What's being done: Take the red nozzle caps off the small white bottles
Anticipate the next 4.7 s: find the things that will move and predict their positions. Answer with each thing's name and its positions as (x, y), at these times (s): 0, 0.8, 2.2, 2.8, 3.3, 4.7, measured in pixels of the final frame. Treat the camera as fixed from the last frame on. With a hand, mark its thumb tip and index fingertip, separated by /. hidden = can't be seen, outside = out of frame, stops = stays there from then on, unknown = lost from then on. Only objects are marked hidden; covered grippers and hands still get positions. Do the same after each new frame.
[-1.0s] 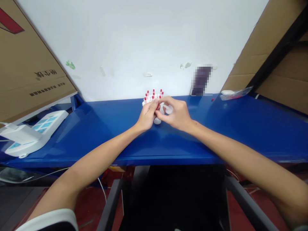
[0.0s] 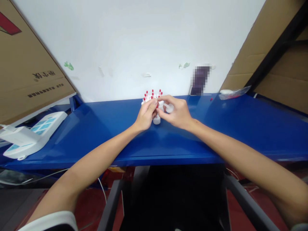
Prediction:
left hand: (158, 100)/(156, 110) (163, 114)/(161, 116) (164, 116)/(162, 118) (159, 99)/(151, 110) (157, 110)/(148, 116) (162, 107)/(158, 109)
right hand: (159, 110)/(157, 102) (160, 115)/(168, 116) (165, 114)/(165, 115) (164, 100)/(163, 103) (168, 99)/(168, 105) (162, 108)/(160, 107)

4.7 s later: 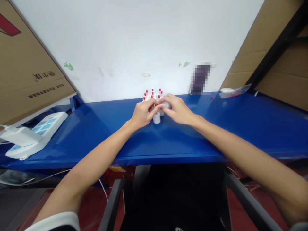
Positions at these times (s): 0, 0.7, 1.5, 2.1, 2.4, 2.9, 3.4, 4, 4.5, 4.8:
white nozzle top: hidden hidden hidden (154, 101) (157, 106) (156, 112) stops
red nozzle cap: hidden hidden hidden hidden hidden hidden hidden hidden (160, 107) (159, 97)
left hand: (162, 106)/(158, 108) (160, 108)/(163, 106) (164, 110)/(167, 108) (156, 96)/(157, 95) (155, 100)/(158, 101) (154, 106)/(159, 105) (158, 106)/(161, 103) (160, 109)/(164, 108) (159, 106)/(163, 104) (155, 101)/(155, 100)
right hand: (162, 107)/(160, 107) (159, 110)/(160, 107) (164, 110)/(164, 110) (167, 101)/(164, 99) (172, 100)/(166, 100) (168, 98)/(158, 97) (162, 108)/(156, 105) (159, 109)/(158, 109) (160, 108)/(156, 97) (160, 108)/(159, 104)

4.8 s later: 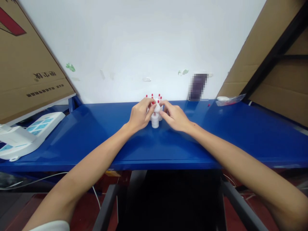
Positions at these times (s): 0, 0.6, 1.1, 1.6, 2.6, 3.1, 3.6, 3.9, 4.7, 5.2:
white nozzle top: (155, 125) (155, 124) (153, 123) (153, 123) (154, 124) (161, 132) (164, 133) (164, 132) hidden hidden
white nozzle top: (155, 121) (155, 120) (152, 119) (152, 119) (154, 120) (162, 129) (165, 129) (165, 129) hidden hidden
white nozzle top: (155, 117) (155, 116) (152, 116) (152, 116) (159, 122) (163, 125) hidden hidden hidden hidden
white nozzle top: (157, 108) (155, 112) (152, 111) (152, 111) (153, 112) (162, 119) hidden hidden (160, 116) (158, 117)
red nozzle cap: (158, 102) (155, 107) (151, 105) (151, 105) (155, 107) (162, 114) (168, 114) (168, 115) (164, 113) (162, 113)
left hand: (155, 106)/(155, 105) (142, 106)/(146, 101) (133, 105)/(135, 103) (135, 104)/(138, 105) (155, 109)/(154, 110) (163, 118)/(163, 118) (168, 119)/(166, 121) (167, 120)/(167, 121) (169, 114)/(167, 117) (167, 116)/(167, 117)
right hand: (159, 113)/(158, 109) (159, 123)/(166, 127) (159, 123)/(158, 124) (158, 117)/(161, 118) (165, 109)/(165, 114) (163, 108)/(173, 116) (162, 115)/(170, 119) (162, 116)/(169, 119) (161, 110)/(169, 117) (160, 109)/(166, 116)

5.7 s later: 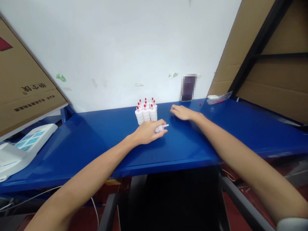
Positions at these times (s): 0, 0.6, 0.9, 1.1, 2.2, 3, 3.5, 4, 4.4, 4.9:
white nozzle top: (160, 128) (159, 127) (159, 127) (159, 125) (177, 107) stops
red nozzle cap: (161, 117) (166, 117) (168, 117) stops
red nozzle cap: hidden hidden hidden hidden (158, 118) (156, 116) (165, 116) (171, 115) (171, 117) (170, 118)
left hand: (167, 131)/(165, 126) (165, 131)/(165, 125) (165, 130)/(164, 125) (165, 128)/(164, 124) (162, 121)/(161, 123) (157, 123)/(159, 122) (160, 123)/(160, 124) (162, 124)/(160, 126) stops
right hand: (171, 111)/(172, 114) (168, 117)/(170, 119) (167, 117)/(170, 119) (167, 111)/(170, 114) (178, 106)/(179, 107) (154, 120)/(159, 121) (163, 103)/(169, 109) (172, 116)/(172, 115) (171, 117)/(174, 118) (171, 119)/(171, 119)

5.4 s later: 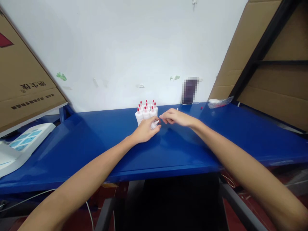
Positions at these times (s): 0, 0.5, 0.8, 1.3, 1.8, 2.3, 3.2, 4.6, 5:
white nozzle top: hidden hidden (153, 126) (156, 126) (159, 129) (157, 127) (157, 129) stops
white nozzle top: (154, 124) (176, 105) (177, 108) stops
red nozzle cap: hidden (156, 124) (156, 123) (159, 123) (163, 127) hidden hidden (171, 121) (171, 121)
left hand: (160, 126)/(161, 125) (161, 126)/(162, 119) (161, 126)/(162, 122) (158, 129)/(162, 125) (165, 131)/(164, 130) stops
right hand: (160, 118)/(167, 124) (179, 103)/(180, 108) (179, 108)/(179, 111) (168, 108)/(174, 113) (162, 125)/(169, 128) (160, 125)/(166, 125) (175, 122)/(177, 123) (174, 122)/(173, 122) (173, 122)/(173, 122)

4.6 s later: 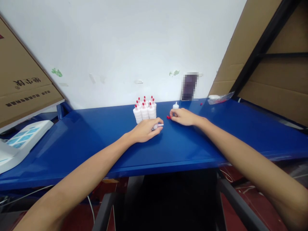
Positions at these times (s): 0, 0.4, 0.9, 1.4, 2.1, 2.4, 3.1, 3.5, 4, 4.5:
white nozzle top: (156, 126) (156, 126) (156, 126) (155, 124) (177, 101) (177, 103) stops
red nozzle cap: hidden hidden hidden hidden hidden (156, 123) (155, 119) (158, 119) (157, 122) (163, 120)
left hand: (162, 128)/(163, 126) (162, 128)/(163, 126) (162, 128)/(163, 126) (161, 125)/(162, 119) (161, 124)/(163, 121) (162, 124)/(164, 122) (155, 124)/(159, 115) (159, 126)/(162, 111) (158, 124)/(158, 126) (161, 123)/(160, 126)
right hand: (172, 118)/(172, 119) (172, 118)/(172, 119) (171, 117)/(172, 118) (166, 113)/(166, 116) (180, 101)/(181, 103) (180, 101)/(179, 100) (162, 116)/(162, 120) (156, 122)/(159, 124) (158, 121)/(161, 124) (157, 117)/(163, 122)

